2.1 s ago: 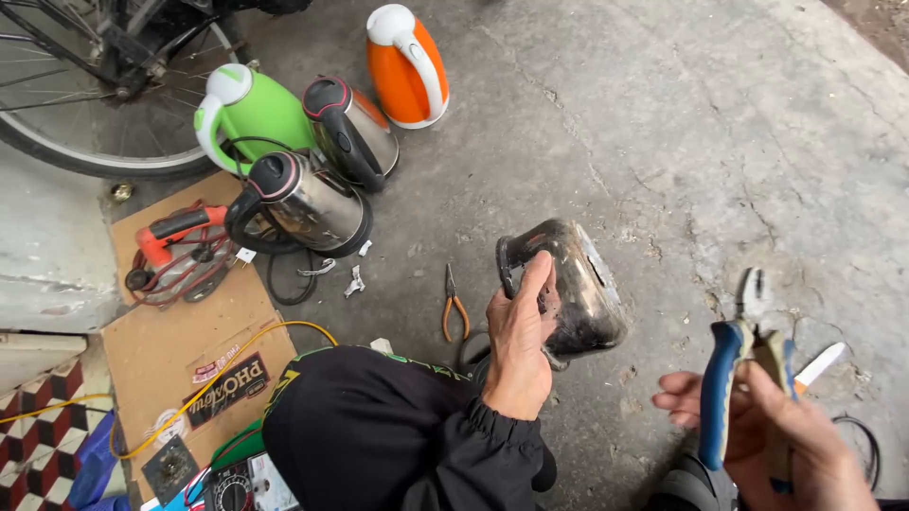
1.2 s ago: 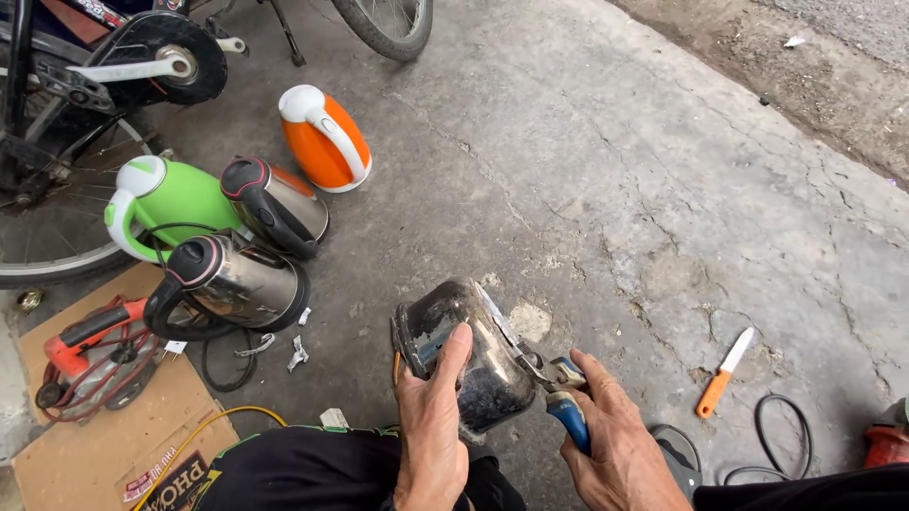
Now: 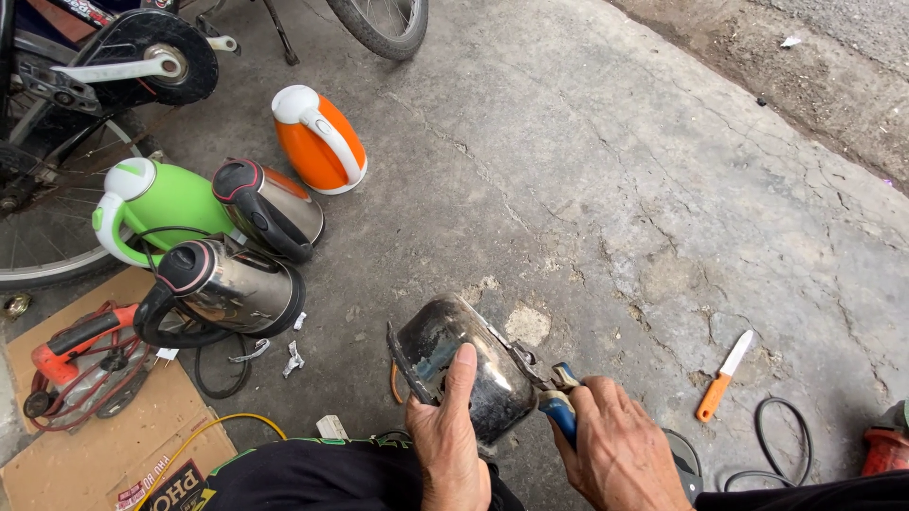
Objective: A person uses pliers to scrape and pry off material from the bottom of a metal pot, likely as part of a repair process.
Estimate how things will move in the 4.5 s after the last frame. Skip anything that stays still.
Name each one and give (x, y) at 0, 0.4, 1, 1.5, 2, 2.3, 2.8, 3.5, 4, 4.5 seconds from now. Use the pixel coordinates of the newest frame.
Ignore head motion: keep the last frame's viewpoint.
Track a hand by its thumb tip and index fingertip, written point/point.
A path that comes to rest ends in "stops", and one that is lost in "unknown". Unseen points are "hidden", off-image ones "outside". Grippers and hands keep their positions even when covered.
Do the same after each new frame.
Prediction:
blackened metal pot: (462, 369) (470, 378) (484, 372) (487, 375) (481, 376) (488, 379) (496, 388) (509, 389) (525, 381) (521, 360)
blue-handled pliers: (554, 392) (569, 394) (577, 399) (579, 389) (572, 395) (582, 397) (593, 407) (611, 436) (613, 428) (614, 413)
left hand: (463, 354)/(447, 347) (467, 353)/(443, 335) (485, 353)/(463, 329) (487, 354)/(463, 337) (476, 357)/(456, 347) (487, 356)/(467, 346) (492, 360)/(475, 353) (504, 381)/(498, 363) (540, 381)/(535, 352) (524, 363)/(521, 373)
right hand: (552, 421)/(572, 407) (571, 421)/(588, 371) (572, 419)/(584, 380) (578, 416)/(593, 367) (560, 411)/(581, 371) (564, 408)/(585, 384) (579, 426)/(600, 428) (591, 482)/(608, 491) (597, 463)/(630, 479) (602, 437)/(612, 406)

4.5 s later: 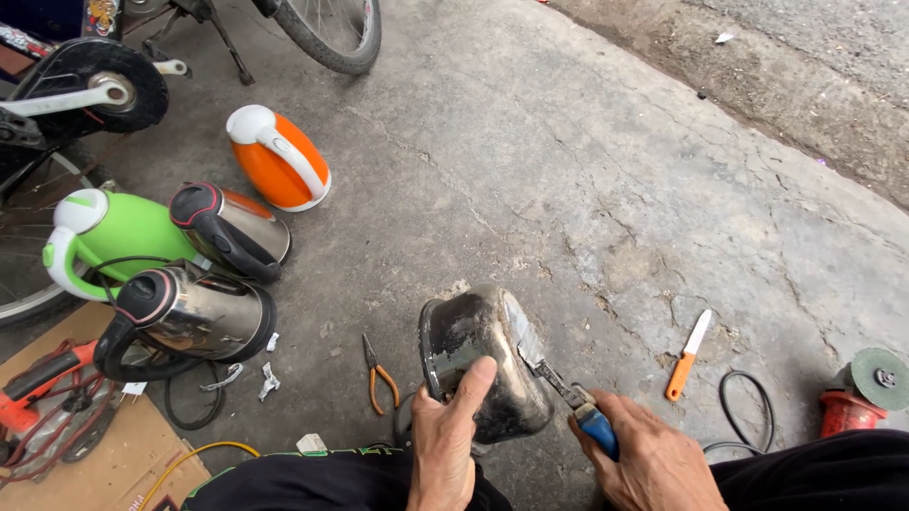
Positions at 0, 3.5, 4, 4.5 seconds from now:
blackened metal pot: (486, 363) (672, 318) (626, 272) (433, 272)
blue-handled pliers: (582, 406) hidden hidden (589, 302)
left hand: (488, 366)/(486, 376) (541, 238)/(591, 245) (514, 220)/(569, 217) (340, 210)/(384, 200)

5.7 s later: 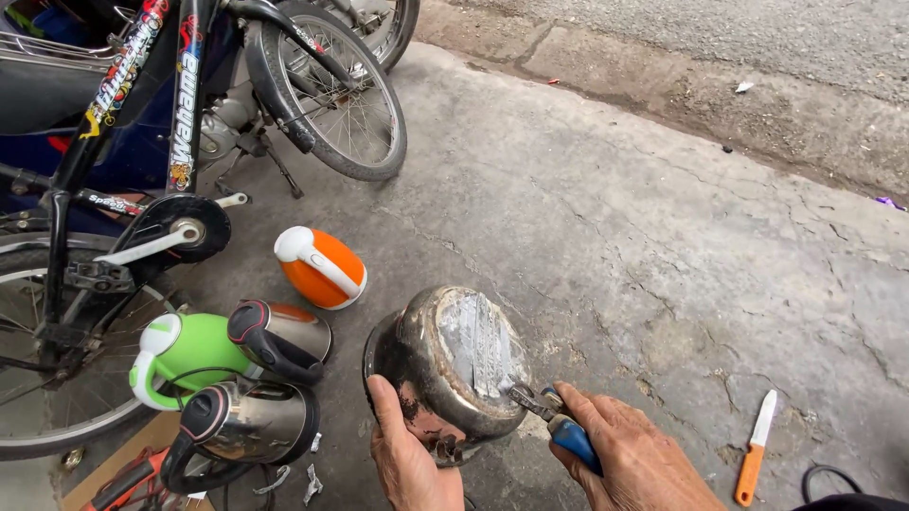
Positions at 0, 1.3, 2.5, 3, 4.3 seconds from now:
blackened metal pot: (447, 369) (461, 398) (482, 405) (526, 370) (506, 381)
blue-handled pliers: (560, 423) (571, 398) (594, 473) (617, 466) (601, 403)
left hand: (363, 347)/(438, 382) (402, 367)/(432, 342) (399, 385)/(447, 371) (434, 379)/(474, 347) (511, 379)/(496, 390)
right hand: (557, 455)/(560, 386) (568, 453)/(593, 456) (588, 510)/(610, 510) outside (614, 445)/(625, 406)

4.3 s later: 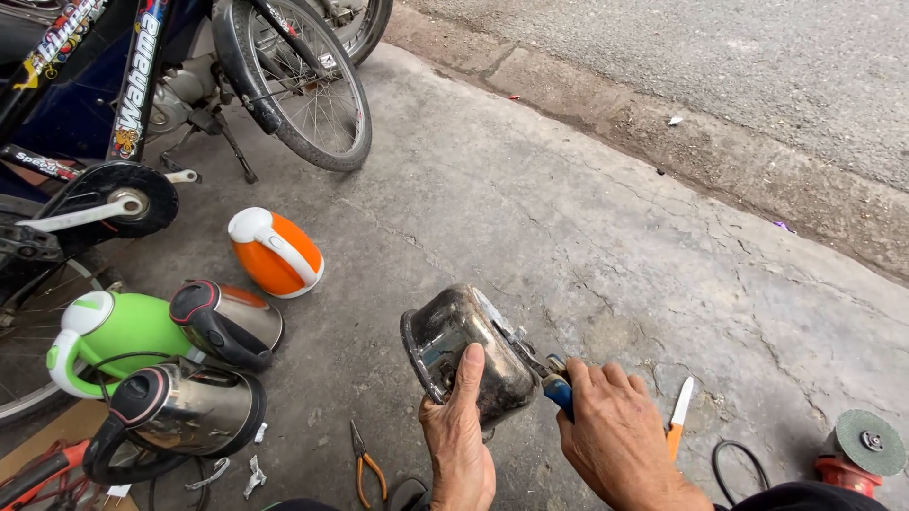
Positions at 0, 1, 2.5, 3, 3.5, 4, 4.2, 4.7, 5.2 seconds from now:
blackened metal pot: (470, 355) (460, 347) (466, 358) (457, 352) (445, 354) (474, 342) (489, 341) (481, 352) (473, 363)
blue-handled pliers: (551, 380) (547, 397) (547, 375) (552, 369) (537, 389) (556, 422) (564, 425) (575, 381) (560, 379)
left hand: (478, 349)/(459, 366) (405, 355)/(414, 347) (455, 348)/(474, 352) (455, 347)/(457, 328) (389, 357)/(398, 354) (391, 348)/(424, 315) (404, 342)/(438, 310) (457, 346)/(469, 337) (450, 346)/(463, 340)
right hand: (561, 419)/(572, 383) (541, 435)/(567, 437) (558, 405)/(573, 388) (547, 386)/(578, 374) (535, 425)/(557, 428) (548, 483)/(569, 467) (552, 479)/(567, 470) (572, 395)/(595, 397) (566, 402)/(586, 393)

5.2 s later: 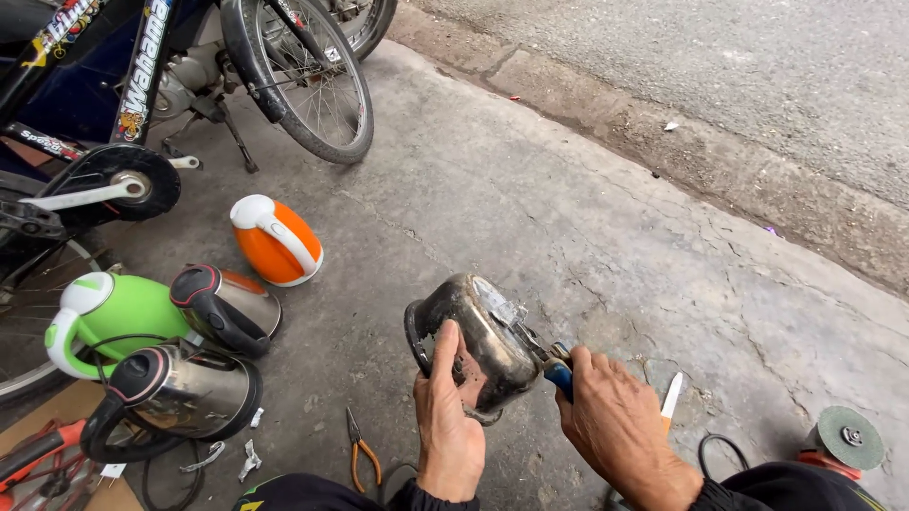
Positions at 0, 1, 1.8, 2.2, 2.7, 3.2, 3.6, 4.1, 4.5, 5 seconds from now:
blackened metal pot: (472, 345) (465, 346) (497, 320) (488, 338) (482, 356) (477, 355) (474, 356) (500, 348) (518, 331) (491, 369)
blue-handled pliers: (554, 366) (553, 388) (575, 397) (572, 381) (561, 384) (564, 371) (561, 390) (572, 437) (590, 404) (573, 393)
left hand: (450, 326)/(462, 323) (403, 349)/(409, 346) (437, 335)/(463, 308) (461, 332)/(477, 327) (456, 338)/(469, 337) (444, 341)/(462, 334) (420, 346)/(444, 327) (417, 339)/(457, 310) (466, 340)/(491, 314) (449, 354)/(467, 344)
right hand: (559, 388)/(579, 380) (557, 420)/(575, 423) (556, 428)/(592, 441) (559, 390)/(589, 402) (564, 406)/(581, 391) (557, 384)/(592, 383) (571, 415)/(593, 407) (572, 482)/(597, 475) (581, 433)/(605, 450) (570, 411)/(600, 410)

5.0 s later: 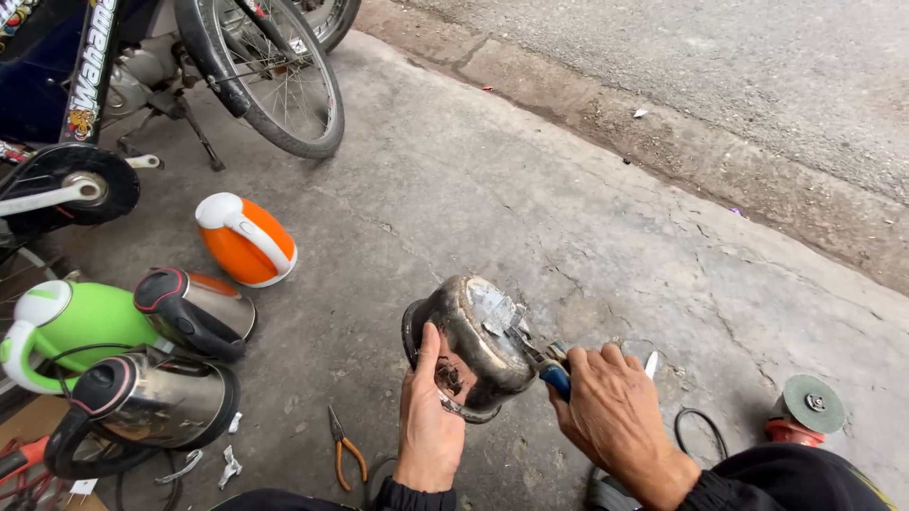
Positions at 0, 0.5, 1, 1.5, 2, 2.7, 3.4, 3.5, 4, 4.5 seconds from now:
blackened metal pot: (469, 346) (471, 349) (461, 344) (454, 331) (484, 313) (459, 324) (454, 347) (454, 348) (443, 346) (454, 339)
blue-handled pliers: (550, 368) (548, 358) (546, 344) (548, 372) (562, 381) (541, 352) (528, 363) (529, 364) (523, 368) (538, 392)
left hand: (427, 334)/(445, 325) (427, 331)/(442, 327) (408, 333)/(436, 310) (381, 328)/(414, 303) (423, 319)/(455, 301) (449, 326)/(462, 329) (441, 339)/(448, 359) (446, 341)/(454, 380) (430, 347)/(437, 342) (412, 357)/(423, 387)
right hand: (548, 385)/(576, 382) (556, 382)/(575, 368) (547, 359)/(582, 352) (539, 405)/(562, 404) (554, 420)/(570, 422) (538, 362)/(563, 356) (536, 390)/(552, 370) (536, 387)/(553, 373) (534, 389)/(561, 387) (541, 436)/(566, 428)

